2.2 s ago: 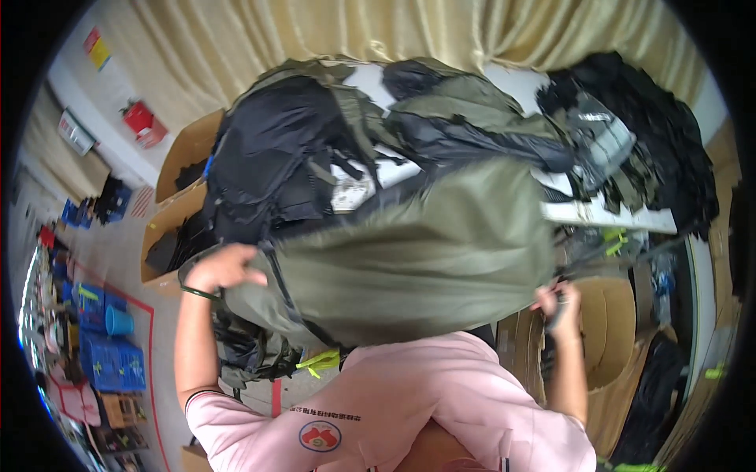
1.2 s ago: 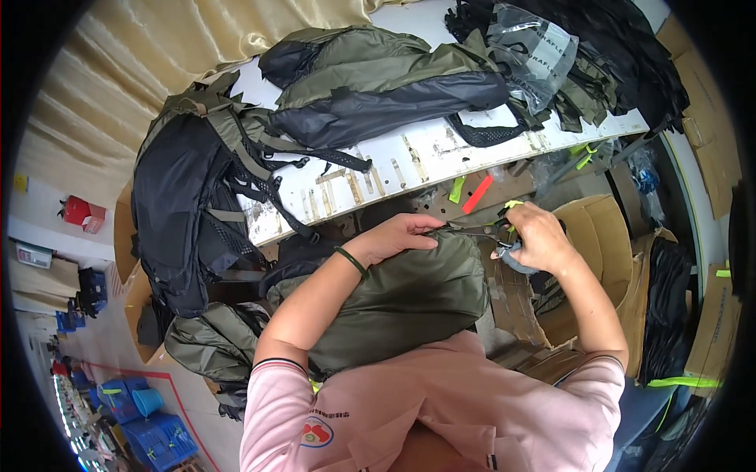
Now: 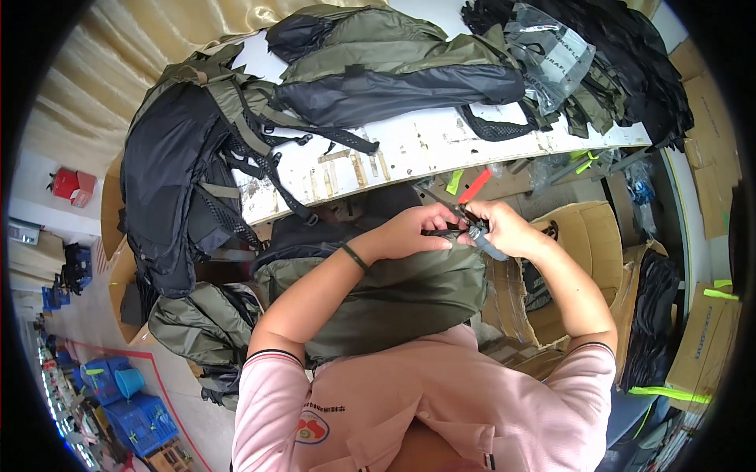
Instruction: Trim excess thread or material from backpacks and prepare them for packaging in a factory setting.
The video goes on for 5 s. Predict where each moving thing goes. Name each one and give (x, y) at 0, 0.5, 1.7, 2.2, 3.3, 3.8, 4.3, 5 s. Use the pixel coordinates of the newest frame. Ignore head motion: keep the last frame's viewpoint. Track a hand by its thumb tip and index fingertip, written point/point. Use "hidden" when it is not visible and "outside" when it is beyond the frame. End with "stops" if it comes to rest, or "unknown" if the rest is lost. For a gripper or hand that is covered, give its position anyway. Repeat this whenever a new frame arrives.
gray-handled scissors: (465, 221) (490, 217) (446, 223) (437, 227) (432, 228) (443, 223) (465, 220) (482, 207)
olive and black inside-out backpack: (384, 287) (371, 290) (369, 290) (366, 290) (365, 290) (364, 290) (362, 287) (358, 280)
left hand: (447, 246)/(456, 228) (385, 244)/(384, 241) (388, 252)/(388, 245) (393, 259)/(393, 248) (397, 256)/(396, 247) (392, 248)/(389, 243) (327, 257)/(323, 248) (294, 245)/(290, 240)
right hand: (462, 245)/(471, 228) (475, 232)/(485, 221) (461, 247)/(470, 213) (454, 245)/(460, 217) (446, 247)/(452, 216) (450, 240)/(460, 217) (463, 236)/(471, 220) (480, 219)/(491, 204)

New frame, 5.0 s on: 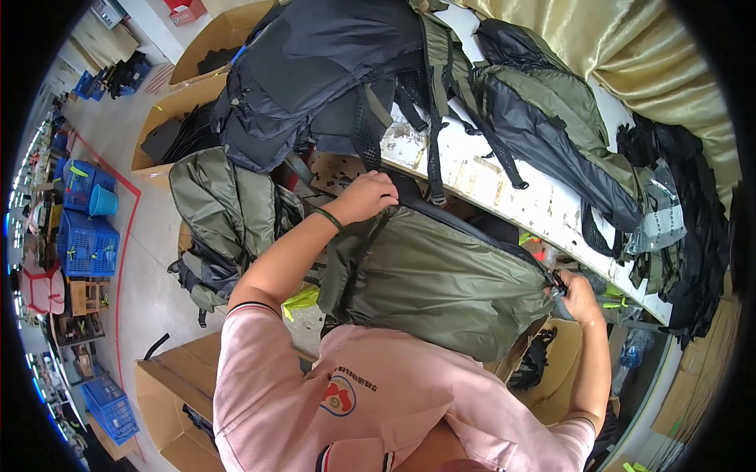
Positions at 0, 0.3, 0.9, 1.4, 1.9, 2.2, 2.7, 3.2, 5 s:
gray-handled scissors: (556, 287) (554, 281) (550, 284) (549, 274) (444, 243) (428, 236) (426, 239) (431, 239) hidden
olive and black inside-out backpack: (431, 274) (429, 273) (427, 271) (422, 282) (407, 290) (399, 291) (394, 293) (395, 293) (235, 219)
olive and black inside-out backpack: (558, 147) (558, 147) (558, 147) (558, 147) (558, 147) (558, 147) (558, 147) (558, 147) (582, 217)
left hand: (396, 204)/(394, 197) (400, 182)/(396, 181) (397, 217)/(394, 205) (383, 234)/(381, 222) (377, 231)/(376, 224) (378, 233)/(378, 224) (378, 234)/(379, 226) (379, 238)/(379, 229) (435, 79)/(471, 67)
right hand: (550, 294)/(563, 289) (549, 290)/(562, 285) (546, 292)/(554, 285) (542, 286)/(555, 279) (442, 261)/(464, 234) (430, 259)/(449, 230) (425, 264)/(450, 240) (429, 265)/(456, 246) unknown

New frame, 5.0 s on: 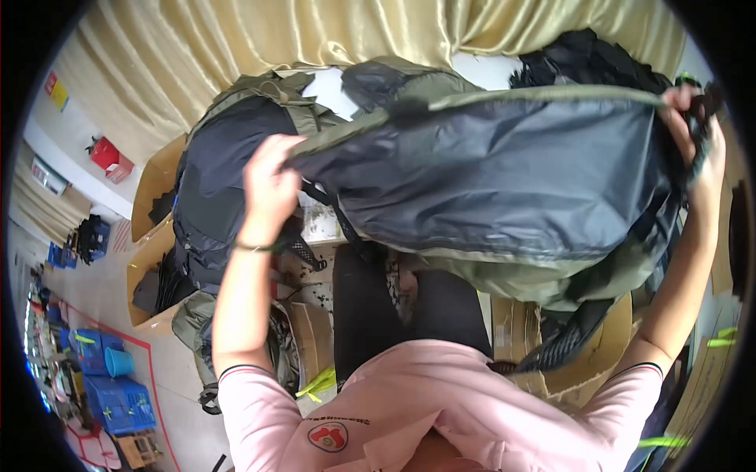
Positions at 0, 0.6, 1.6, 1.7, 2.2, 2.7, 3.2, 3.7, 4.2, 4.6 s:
gray-handled scissors: (699, 124) (514, 267) (431, 276) (415, 275) (401, 278) (397, 279) (395, 281) (390, 284) (403, 275) (420, 277)
olive and black inside-out backpack: (496, 189) (402, 325) (386, 336) (383, 335) (383, 337) (385, 337) (383, 338) (382, 339) (388, 338) (379, 332)
left hand: (294, 173)/(312, 147) (334, 301)/(335, 281) (347, 303)/(347, 288) (348, 303)/(347, 288) (347, 304)/(347, 291) (348, 304)/(348, 289) (348, 304)/(349, 289) (350, 304)/(350, 289) (349, 305)/(348, 283) (307, 282)/(309, 277)
right hand: (664, 113)/(672, 105) (507, 278)/(508, 270) (436, 297)/(443, 269) (426, 298)/(431, 269) (412, 300)/(416, 271) (411, 302)/(415, 275) (404, 302)/(415, 275) (399, 302)/(409, 276) (404, 292)/(411, 275) (416, 290)/(426, 281)

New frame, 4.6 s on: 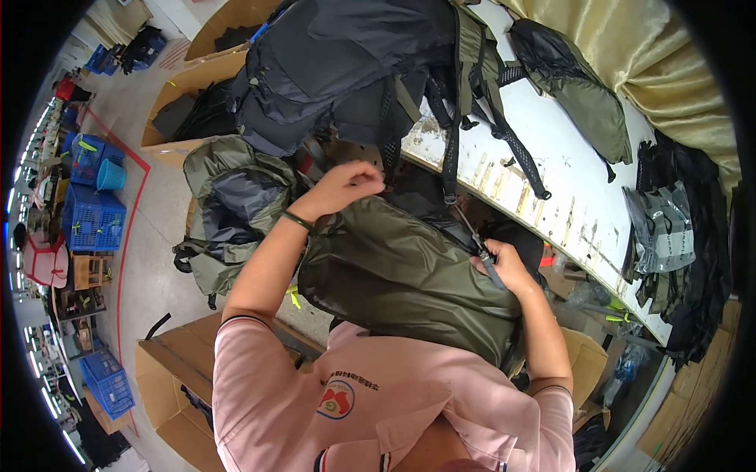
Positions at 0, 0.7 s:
gray-handled scissors: (483, 253) (438, 213)
left hand: (378, 189)/(382, 184) (409, 222)/(415, 202)
right hand: (473, 263)/(484, 259) (417, 235)/(431, 207)

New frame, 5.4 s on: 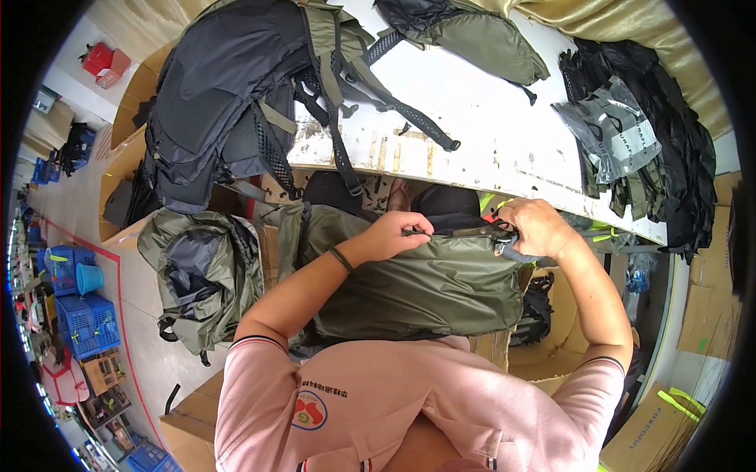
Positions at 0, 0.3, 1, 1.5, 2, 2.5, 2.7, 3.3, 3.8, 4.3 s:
gray-handled scissors: (493, 234) (492, 236) (486, 240) (483, 240) (493, 242) (481, 239) (484, 240) (480, 240) (480, 241) (521, 241)
right hand: (513, 246)/(514, 225) (511, 250)/(515, 233) (507, 252)/(509, 236) (496, 258)/(506, 238) (499, 263)/(515, 236) (495, 255)/(502, 233) (504, 252)/(504, 234) (500, 253)/(501, 234) (497, 254)/(501, 239) (533, 255)/(533, 239)

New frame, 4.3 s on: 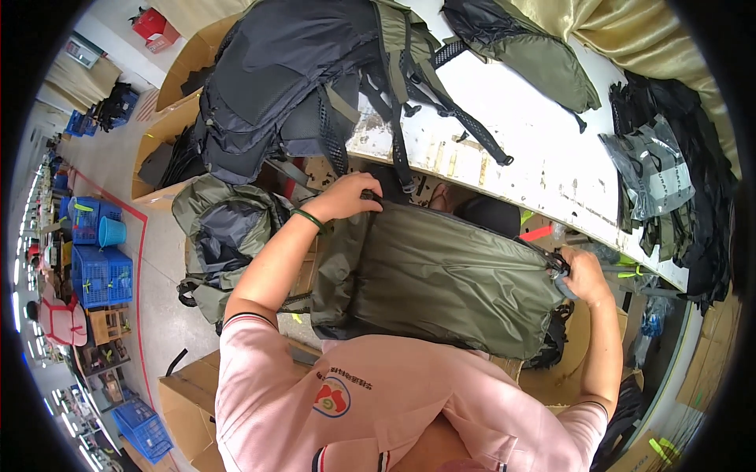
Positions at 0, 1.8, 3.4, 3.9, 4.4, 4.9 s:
gray-handled scissors: (554, 263) (575, 150) hidden (485, 179) (519, 262) (559, 256)
olive and black inside-out backpack: (437, 277) (227, 239) (236, 240) stops
olive and black inside-out backpack: (523, 51) (523, 51) (683, 204) (414, 246) (408, 250) (399, 251)
left hand: (382, 210)/(380, 198) (125, 286)/(116, 283) (591, 357)/(599, 338) (429, 368)/(458, 361) (398, 204)/(404, 182) (355, 188)/(342, 180)
right hand: (563, 278)/(565, 262) (556, 136)/(567, 143) unknown

